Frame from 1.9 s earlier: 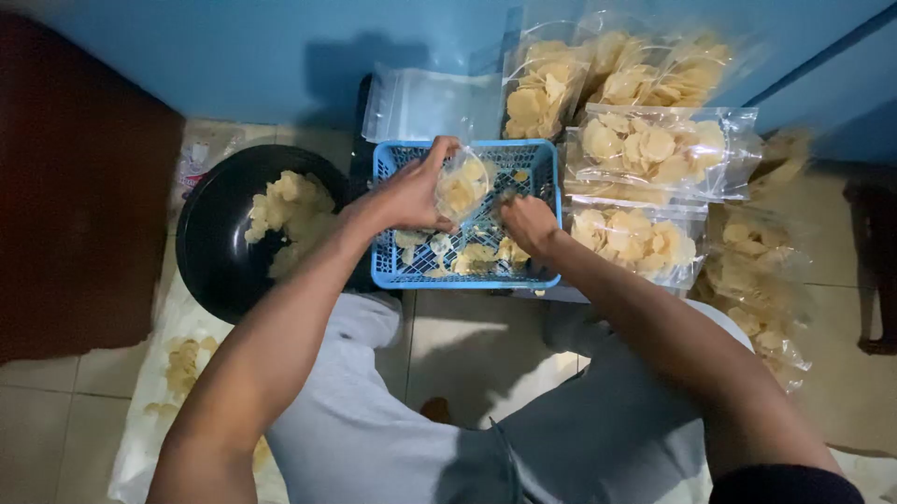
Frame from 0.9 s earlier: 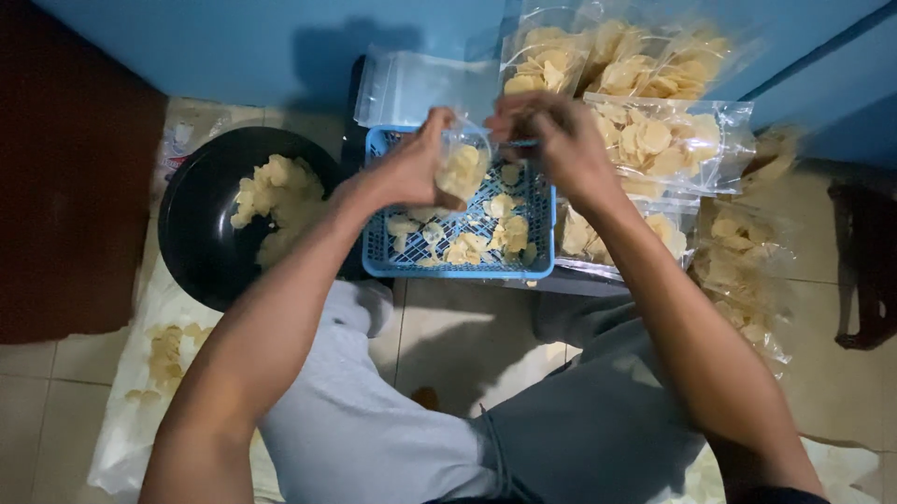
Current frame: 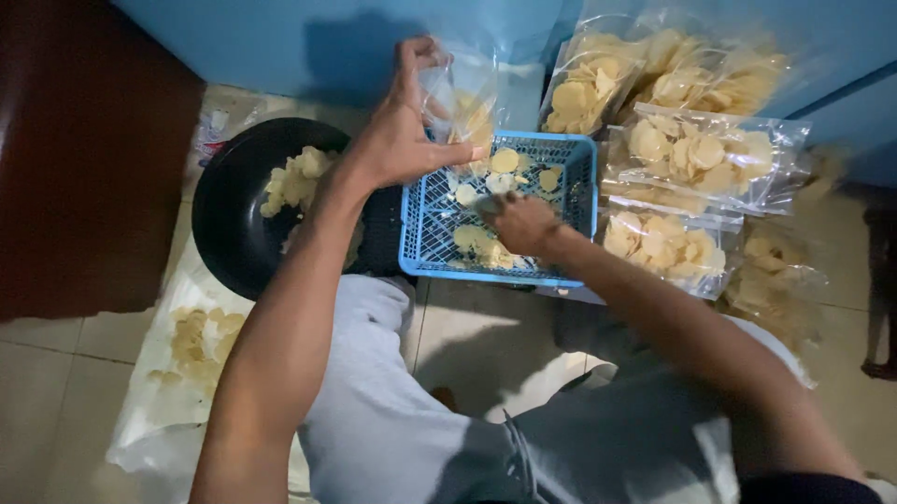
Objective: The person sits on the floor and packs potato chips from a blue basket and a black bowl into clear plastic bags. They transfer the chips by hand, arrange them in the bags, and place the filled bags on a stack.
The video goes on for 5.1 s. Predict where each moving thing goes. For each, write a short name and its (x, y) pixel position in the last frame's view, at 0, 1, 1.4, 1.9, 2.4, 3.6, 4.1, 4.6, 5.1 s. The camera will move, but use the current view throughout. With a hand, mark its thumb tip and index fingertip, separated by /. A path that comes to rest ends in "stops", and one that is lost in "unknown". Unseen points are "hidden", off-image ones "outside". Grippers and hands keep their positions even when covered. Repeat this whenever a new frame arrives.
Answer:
clear plastic bag of chips: (462, 112) (502, 164) (497, 178) (498, 180) (505, 180) (506, 180) (466, 116) (462, 124) (506, 172)
handful of potato chips: hidden hidden (532, 190) (556, 143) (542, 141) hidden hidden hidden hidden
left hand: (479, 155)/(438, 53) (492, 205)/(504, 117) (488, 224)/(502, 135) (496, 233)/(501, 133) (500, 231)/(506, 131) (515, 225)/(512, 127) (476, 144)/(444, 58) (474, 157)/(445, 74) (499, 211)/(507, 122)
right hand: (502, 226)/(504, 225) (512, 231)/(511, 180) (536, 199)/(542, 203) (542, 144)/(560, 127) (534, 147)/(536, 120) (529, 144)/(527, 141) (485, 244)/(469, 212) (548, 193)/(543, 180) (529, 214)/(536, 221)

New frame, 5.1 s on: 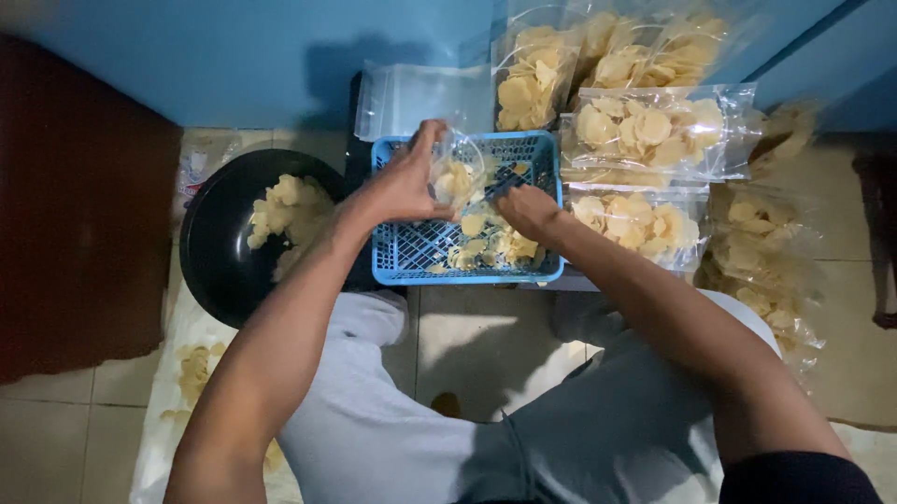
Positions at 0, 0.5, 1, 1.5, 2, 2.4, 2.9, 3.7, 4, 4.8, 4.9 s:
clear plastic bag of chips: (457, 175) (461, 180) (459, 180) (462, 181) (456, 180) (460, 181) (461, 181) (462, 181) (463, 178) (424, 160) (422, 159)
handful of potato chips: hidden hidden hidden (507, 219) (512, 93) (482, 107) (483, 109) hidden hidden hidden hidden
left hand: (456, 213)/(449, 127) (463, 241)/(456, 145) (466, 229)/(453, 142) (464, 231)/(457, 142) (461, 233)/(453, 139) (460, 233)/(450, 135) (461, 232)/(450, 142) (461, 232)/(461, 142) (460, 229)/(456, 141) (428, 197)/(407, 115) (430, 195)/(405, 112)
right hand: (503, 210)/(511, 216) (505, 145)/(497, 145) (517, 162)/(522, 155) (515, 213)/(525, 228) (503, 100)/(506, 91) (473, 119)/(471, 117) (473, 120)/(472, 113) (476, 140)/(461, 141) (508, 119)/(473, 112) (517, 196)/(523, 210) (482, 221)/(493, 218)

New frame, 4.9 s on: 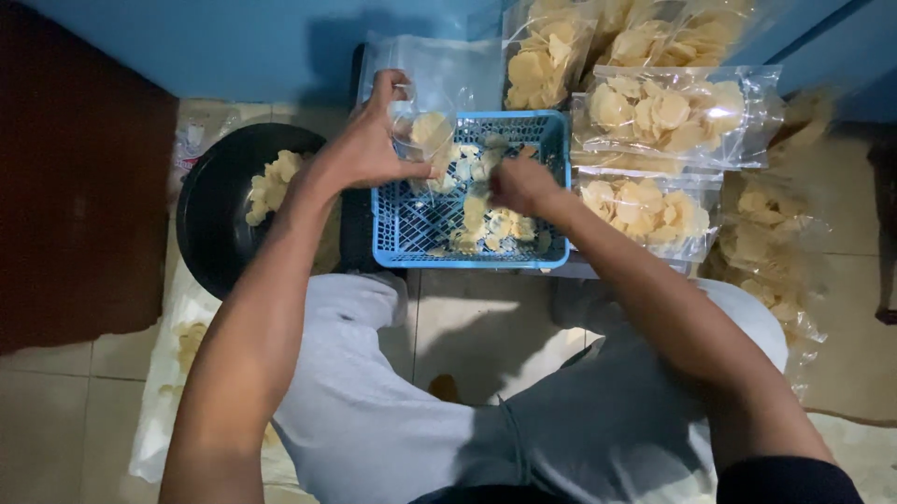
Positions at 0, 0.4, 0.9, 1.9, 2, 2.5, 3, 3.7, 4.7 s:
clear plastic bag of chips: (429, 136) (449, 149) (453, 156) (456, 158) (455, 158) (445, 158) (450, 158) (458, 164) (436, 150)
handful of potato chips: hidden (480, 189) (526, 118) hidden hidden hidden hidden hidden hidden
left hand: (435, 174)/(412, 84) (445, 205)/(441, 98) (451, 198)/(449, 112) (453, 198)/(450, 115) (452, 193)/(448, 113) (440, 192)/(436, 113) (443, 197)/(444, 116) (460, 213)/(459, 121) (437, 178)/(427, 109)
right hand: (487, 204)/(498, 201) (482, 223)/(480, 203) (526, 113)/(526, 105) (497, 176)/(487, 156) (492, 185)/(486, 165) (507, 238)/(485, 194) (505, 197)/(499, 200) (479, 126)/(461, 132) (467, 235)/(458, 216)

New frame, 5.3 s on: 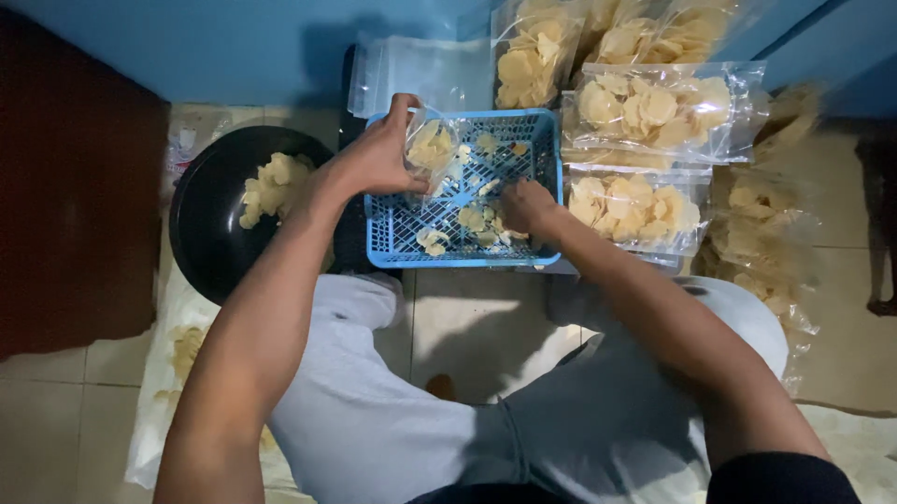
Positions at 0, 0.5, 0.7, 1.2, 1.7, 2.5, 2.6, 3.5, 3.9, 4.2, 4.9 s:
clear plastic bag of chips: (432, 148) (433, 149) (435, 150) (445, 158) (451, 156) (399, 102) (390, 77) (417, 66) (423, 122) (406, 138) (432, 150)
handful of potato chips: hidden hidden hidden (489, 163) (469, 112) hidden hidden hidden hidden hidden hidden
left hand: (432, 191)/(419, 112) (434, 194)/(423, 112) (433, 189)/(422, 111) (440, 205)/(436, 123) (446, 212)/(438, 106) (410, 139)/(359, 49) (414, 125)/(323, 4) (440, 131)/(371, 13) (428, 177)/(402, 84) (412, 180)/(391, 95) (424, 199)/(424, 115)
right hand: (501, 221)/(512, 204) (500, 201)/(499, 205) (474, 233)/(477, 221) (492, 193)/(502, 187) (453, 125)/(486, 134) (466, 195)/(443, 196) (455, 234)/(458, 235) (463, 223)/(455, 209) (491, 179)/(469, 157) (507, 185)/(490, 176) (478, 222)/(476, 159)

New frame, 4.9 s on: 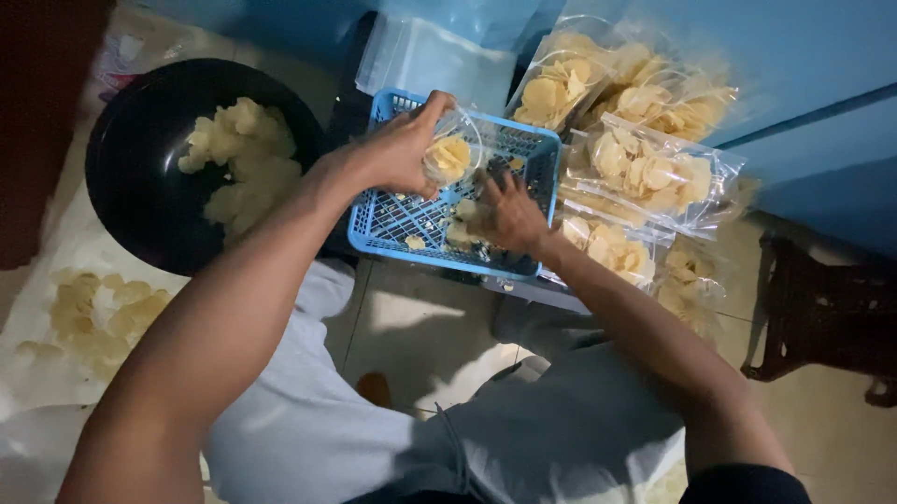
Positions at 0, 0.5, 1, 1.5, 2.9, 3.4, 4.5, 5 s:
left hand: (431, 200)/(453, 114) (432, 201)/(454, 116) (430, 212)/(454, 120) stops
right hand: (464, 231)/(476, 168) (479, 214)/(470, 196) (475, 205)/(479, 192) (508, 140)/(494, 108) (498, 138)/(510, 134) (523, 213)/(529, 221) (484, 222)/(486, 194) (467, 238)/(452, 214)

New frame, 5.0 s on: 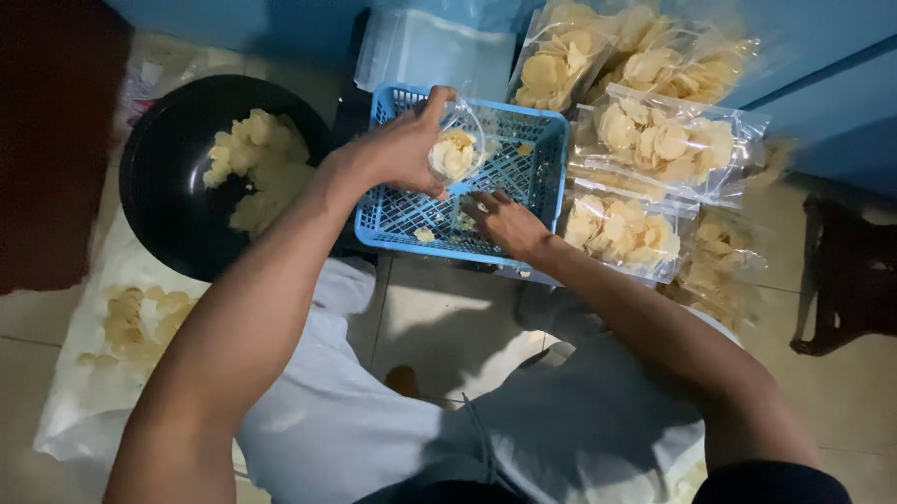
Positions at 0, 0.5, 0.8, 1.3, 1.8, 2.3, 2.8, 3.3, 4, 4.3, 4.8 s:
left hand: (439, 203)/(453, 103) (441, 200)/(451, 107) (436, 204)/(454, 98) (440, 200)/(448, 97) (432, 194)/(434, 100) (431, 193)/(439, 100) (434, 194)/(438, 99) (439, 197)/(444, 100) (434, 192)/(436, 99) stops
right hand: (479, 225)/(462, 202) (492, 155)/(492, 159) (527, 114)/(520, 93) (532, 116)/(524, 139) (492, 204)/(463, 177) (490, 232)/(473, 212) (504, 157)/(498, 167) (494, 108)/(478, 109) (507, 206)/(508, 208) (479, 205)/(475, 201) (442, 232)/(431, 236)

